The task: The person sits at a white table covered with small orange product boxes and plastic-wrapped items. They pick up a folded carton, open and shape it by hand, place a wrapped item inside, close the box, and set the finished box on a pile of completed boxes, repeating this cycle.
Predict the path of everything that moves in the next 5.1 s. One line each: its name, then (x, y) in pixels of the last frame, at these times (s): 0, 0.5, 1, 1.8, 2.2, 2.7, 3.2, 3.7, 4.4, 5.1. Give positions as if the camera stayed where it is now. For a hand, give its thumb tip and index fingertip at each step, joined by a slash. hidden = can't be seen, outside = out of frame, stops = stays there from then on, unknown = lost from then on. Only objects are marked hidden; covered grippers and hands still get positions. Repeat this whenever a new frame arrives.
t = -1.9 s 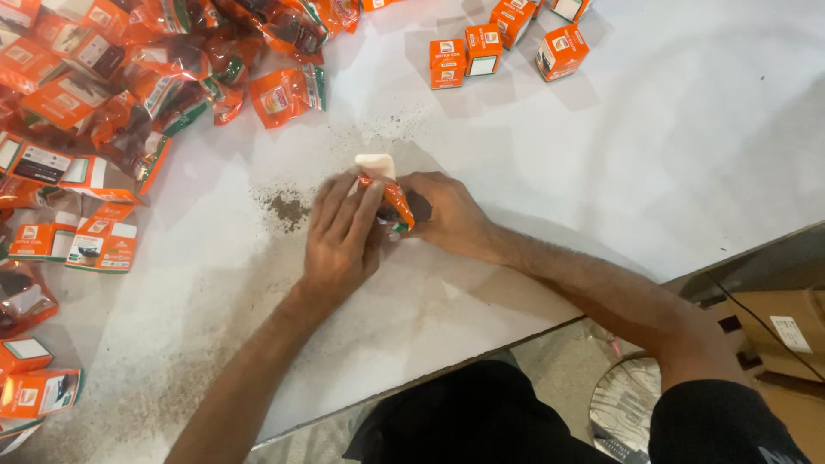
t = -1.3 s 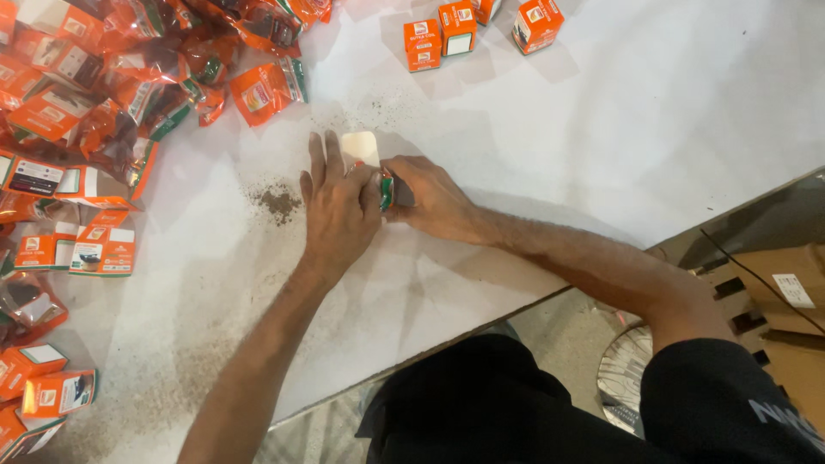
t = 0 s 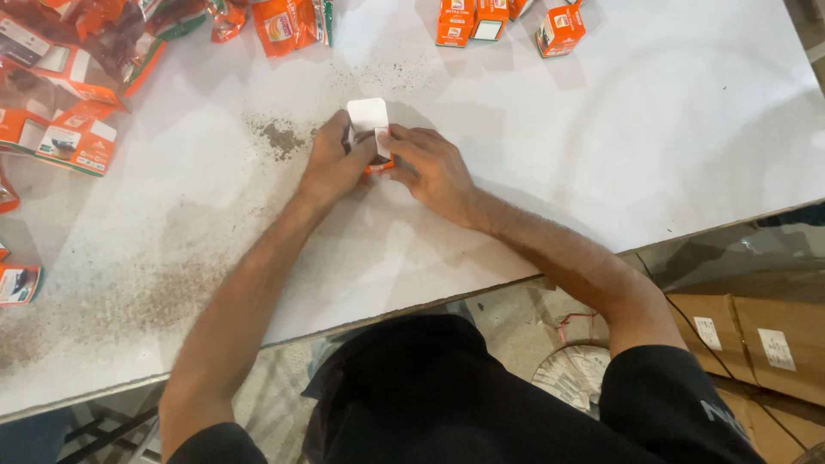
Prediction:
small orange carton: (373, 148) (378, 142) (389, 136) (492, 29) stops
small orange carton: hidden hidden hidden hidden hidden (372, 62) (415, 95) (419, 119) (406, 107) (399, 113)
orange plastic-wrapped item: (291, 24) (291, 24) (291, 24) (291, 24) (291, 24) (291, 24) outside (418, 98) (418, 94) (406, 94)
left hand: (370, 143)/(371, 129) (373, 131)/(374, 107) (385, 147)/(383, 132) outside outside (385, 110)/(380, 43) (352, 20)/outside (397, 135)/(415, 117) (406, 114)/(380, 68) (396, 99)/(398, 103)
right hand: (385, 176)/(386, 138) (387, 169)/(390, 135) (391, 155)/(400, 115) (410, 117)/(422, 56) (404, 123)/(408, 80) (396, 145)/(412, 65) (421, 127)/(440, 70) (417, 149)/(426, 108) (413, 147)/(422, 85) (412, 144)/(407, 107)

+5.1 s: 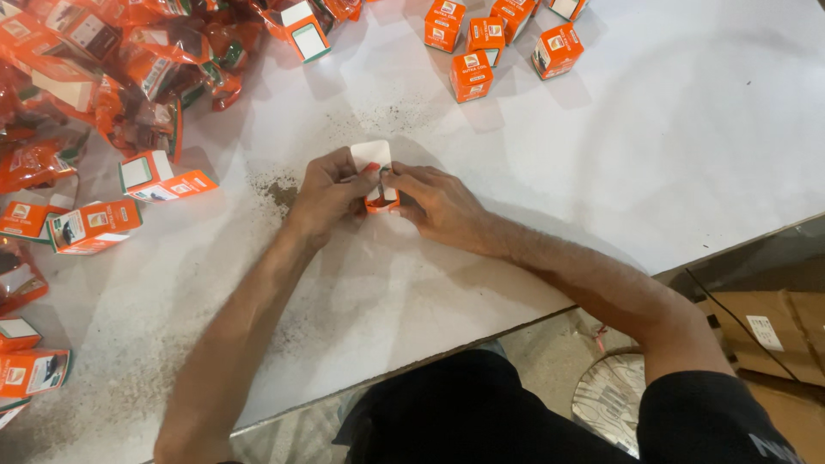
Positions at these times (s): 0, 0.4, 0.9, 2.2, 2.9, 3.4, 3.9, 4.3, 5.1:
small orange carton: (379, 183) (381, 194) (375, 188) (504, 44) stops
small orange carton: (304, 32) (304, 32) (304, 32) (385, 154) (383, 168) (379, 163) (380, 166) (387, 167) (395, 145)
orange plastic-wrapped item: hidden hidden hidden (311, 158) (380, 166) (372, 160) hidden hidden hidden
left hand: (374, 170)/(378, 172) (382, 219)/(375, 191) (383, 221)/(371, 208) (308, 163)/(300, 125) (376, 190)/(381, 174) (377, 157)/(370, 150) (375, 156)/(371, 147) (384, 184)/(380, 166) (366, 187)/(381, 147)
right hand: (397, 213)/(385, 179) (393, 214)/(399, 171) (395, 213)/(385, 202) (400, 183)/(400, 133) (394, 201)/(392, 150) (401, 192)/(386, 154) (404, 190)/(391, 162) (402, 186)/(405, 149) (397, 176)/(387, 122)

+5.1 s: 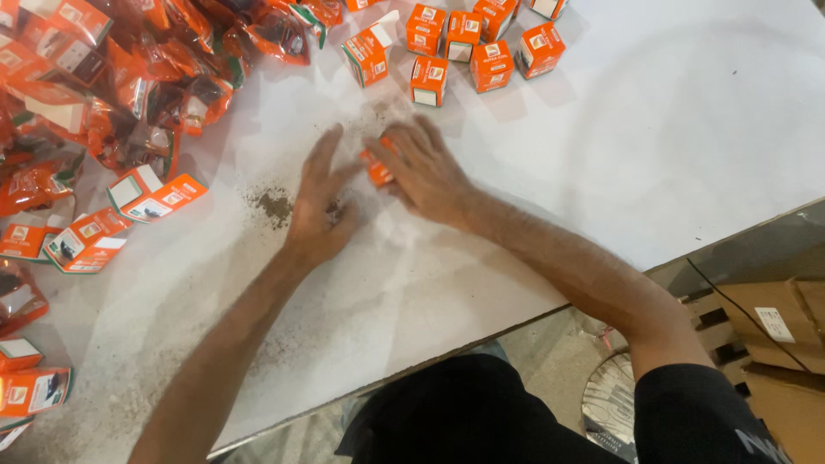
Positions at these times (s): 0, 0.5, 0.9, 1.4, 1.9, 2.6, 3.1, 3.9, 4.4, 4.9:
small orange carton: (379, 161) (446, 29) stops
small orange carton: (366, 57) (401, 63) (383, 145) (389, 177) (383, 182) (370, 183) (376, 190) (374, 188) (519, 91) (519, 91)
small orange carton: hidden hidden hidden hidden hidden hidden (435, 66) (435, 66) (442, 97) (384, 172)
orange plastic-wrapped item: (204, 103) (204, 103) (209, 106) (371, 188) (381, 183) (368, 184) hidden hidden hidden hidden
left hand: (353, 202)/(365, 164) (401, 101)/(383, 62) (252, 121)/(225, 79) (362, 195)/(362, 184) (376, 177)/(372, 169) (343, 177)/(357, 179) (369, 212)/(371, 185) (368, 220)/(369, 191) (443, 95)/(433, 71) (316, 62)/outside
right hand: (383, 190)/(370, 139) (408, 126)/(433, 77) (383, 170)/(384, 122) (385, 207)/(386, 170) (382, 216)/(378, 171) (389, 213)/(374, 176) (387, 209)/(396, 165) (396, 208)/(377, 190) (463, 103)/(490, 54) (396, 205)/(381, 136)

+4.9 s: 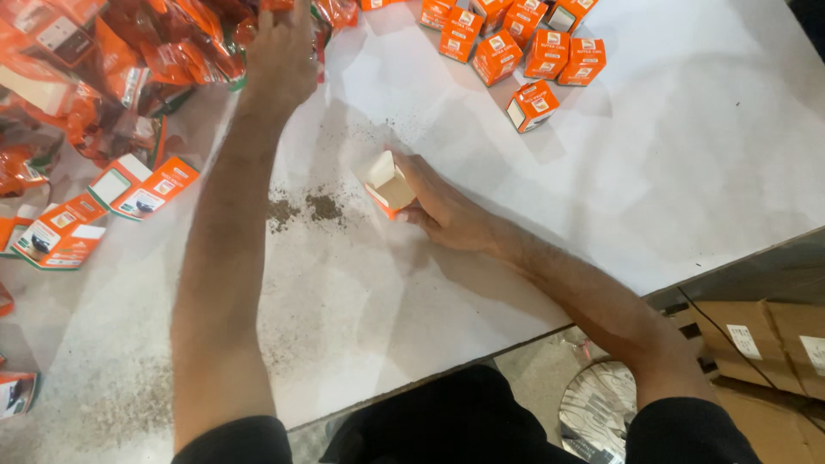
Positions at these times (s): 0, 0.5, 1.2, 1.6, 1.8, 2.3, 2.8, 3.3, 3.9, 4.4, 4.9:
small orange carton: (391, 186) (387, 194) (379, 197) (380, 201) (380, 202) (384, 205) (397, 184) (484, 82) stops
small orange carton: (144, 187) (144, 187) (144, 187) (144, 187) (144, 187) (144, 187) (144, 187) (375, 190) (372, 203) (370, 202) (359, 200)
orange plastic-wrapped item: (290, 28) (351, 197) (382, 195) (374, 200) hidden hidden hidden hidden hidden hidden hidden
orange plastic-wrapped item: hidden (135, 141) (135, 141) (135, 141) (135, 141) (135, 141) (135, 141) (135, 141) (283, 199) (372, 204) (366, 203)
left hand: (318, 59)/outside (349, 207)/(341, 179) (376, 183)/(372, 165) (357, 195)/(374, 183) (374, 191)/(373, 178) (383, 212)/(380, 198) (346, 232)/(342, 188) (345, 240)/(352, 204) (273, 211)/(279, 185) (381, 226)/(374, 196) (364, 194)/(359, 187)
right hand: (397, 216)/(386, 145) (388, 225)/(391, 179) (389, 225)/(391, 169) (392, 222)/(382, 188) (387, 222)/(392, 190) (391, 217)/(402, 173) (407, 192)/(397, 164) (375, 210)/(369, 161) (383, 229)/(370, 179) (373, 235)/(367, 182) (375, 231)/(374, 185)

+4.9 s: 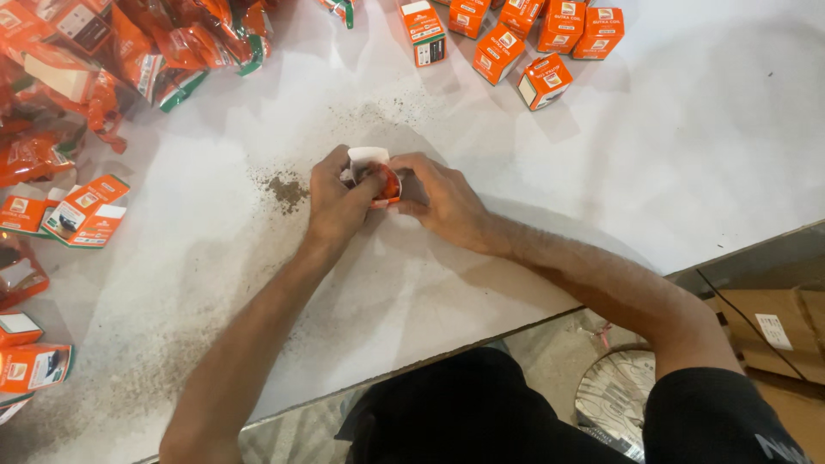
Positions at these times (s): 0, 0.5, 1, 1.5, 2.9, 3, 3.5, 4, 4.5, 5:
small orange carton: (376, 179) (376, 179) (382, 184) (471, 94) (511, 68) stops
small orange carton: (423, 32) (423, 32) (423, 32) (423, 32) (398, 178) (394, 174) (378, 175) (376, 177) (381, 183) (381, 173)
orange plastic-wrapped item: (338, 10) (338, 10) (338, 10) (338, 10) (381, 188) (381, 187) (374, 174) hidden hidden hidden
left hand: (382, 174)/(376, 167) (379, 175)/(380, 168) (378, 196)/(374, 184) (375, 148)/(366, 114) (395, 197)/(372, 186) (392, 197)/(377, 170) (379, 167)/(358, 145) (363, 168)/(374, 165) (377, 198)/(374, 177) (377, 203)/(378, 181)
right hand: (392, 211)/(391, 164) (394, 205)/(384, 168) (389, 203)/(398, 165) (455, 136)/(448, 90) (391, 218)/(391, 166) (395, 216)/(392, 167) (394, 213)/(390, 156) (398, 205)/(382, 174) (390, 202)/(395, 157) (404, 192)/(390, 175)

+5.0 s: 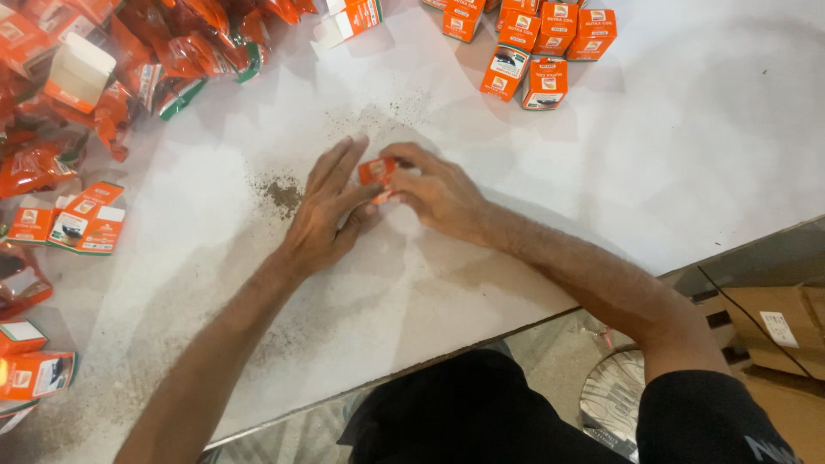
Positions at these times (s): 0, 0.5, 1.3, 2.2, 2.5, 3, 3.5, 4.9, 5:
small orange carton: (378, 175) (478, 21) stops
small orange carton: (351, 19) (401, 41) (388, 158) (384, 175) (375, 174) (380, 179) (383, 182) (461, 51) (461, 51)
small orange carton: (79, 75) (79, 75) (79, 75) (79, 75) (79, 75) (79, 75) (79, 75) (375, 172) (378, 174)
orange plastic-wrapped item: hidden (242, 41) (281, 137) (379, 181) (365, 173) hidden hidden hidden hidden
orange plastic-wrapped item: hidden hidden (249, 103) (250, 98) (250, 98) (250, 98) (250, 98) (282, 130) (298, 153)
left hand: (374, 205)/(375, 183) (384, 50)/(396, 38) (295, 149)/(274, 129) (378, 173)/(372, 157) (374, 171)/(368, 166) (367, 181)/(369, 152) (383, 202)/(374, 189) (277, 148)/(291, 113) (292, 156)/(308, 134)
right hand: (401, 194)/(387, 177) (423, 127)/(467, 56) (392, 195)/(394, 145) (390, 212)/(388, 152) (390, 210)/(385, 170) (385, 205)/(392, 169) (387, 203)/(392, 162) (388, 191)/(362, 137) (396, 195)/(365, 141)

